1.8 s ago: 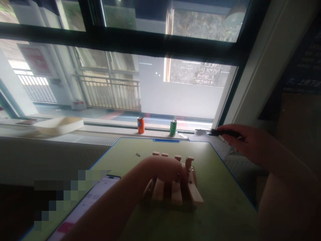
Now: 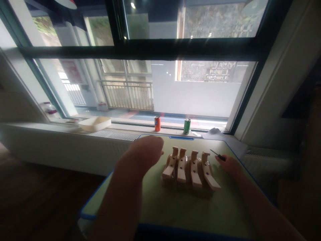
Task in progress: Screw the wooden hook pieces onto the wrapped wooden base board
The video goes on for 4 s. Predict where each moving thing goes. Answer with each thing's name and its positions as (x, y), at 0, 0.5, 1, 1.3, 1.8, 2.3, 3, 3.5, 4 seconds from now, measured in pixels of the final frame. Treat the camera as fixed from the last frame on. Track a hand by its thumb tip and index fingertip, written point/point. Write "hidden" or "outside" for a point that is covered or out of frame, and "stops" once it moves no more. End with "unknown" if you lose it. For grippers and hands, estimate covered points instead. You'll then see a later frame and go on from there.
black-handled screwdriver: (220, 157) (220, 155) (222, 158) (222, 157) (214, 161) (216, 169) (234, 158) (227, 156) (222, 161)
small metal screw: hidden hidden hidden hidden (177, 144) (193, 154) hidden hidden hidden
curved wooden hook piece: (208, 173) (208, 173) (208, 173) (208, 173) (208, 173) (208, 173) (216, 174) (216, 174) (216, 177)
right hand: (217, 157)/(220, 161) (217, 156)/(220, 161) (219, 157)/(221, 162) (219, 157)/(222, 162) (208, 164)/(214, 168) (214, 180)/(216, 180) (218, 164)/(226, 164) (216, 164)/(221, 164) (211, 166)/(219, 167)

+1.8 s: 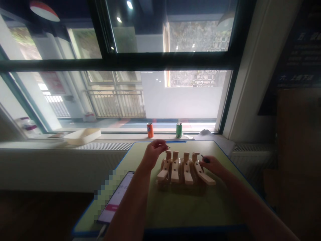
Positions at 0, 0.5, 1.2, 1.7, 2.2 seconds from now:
black-handled screwdriver: (204, 159) (205, 166) (218, 153) (213, 153) (209, 158)
small metal screw: (168, 147) (183, 154) hidden hidden hidden
left hand: (166, 144)/(165, 142) (187, 159)/(188, 156) (200, 160)/(200, 158) (192, 171)/(199, 170) (193, 169)/(199, 169)
right hand: (199, 162)/(205, 166) (204, 176)/(207, 176) (205, 161)/(213, 160) (204, 160)/(209, 160) (200, 163)/(208, 163)

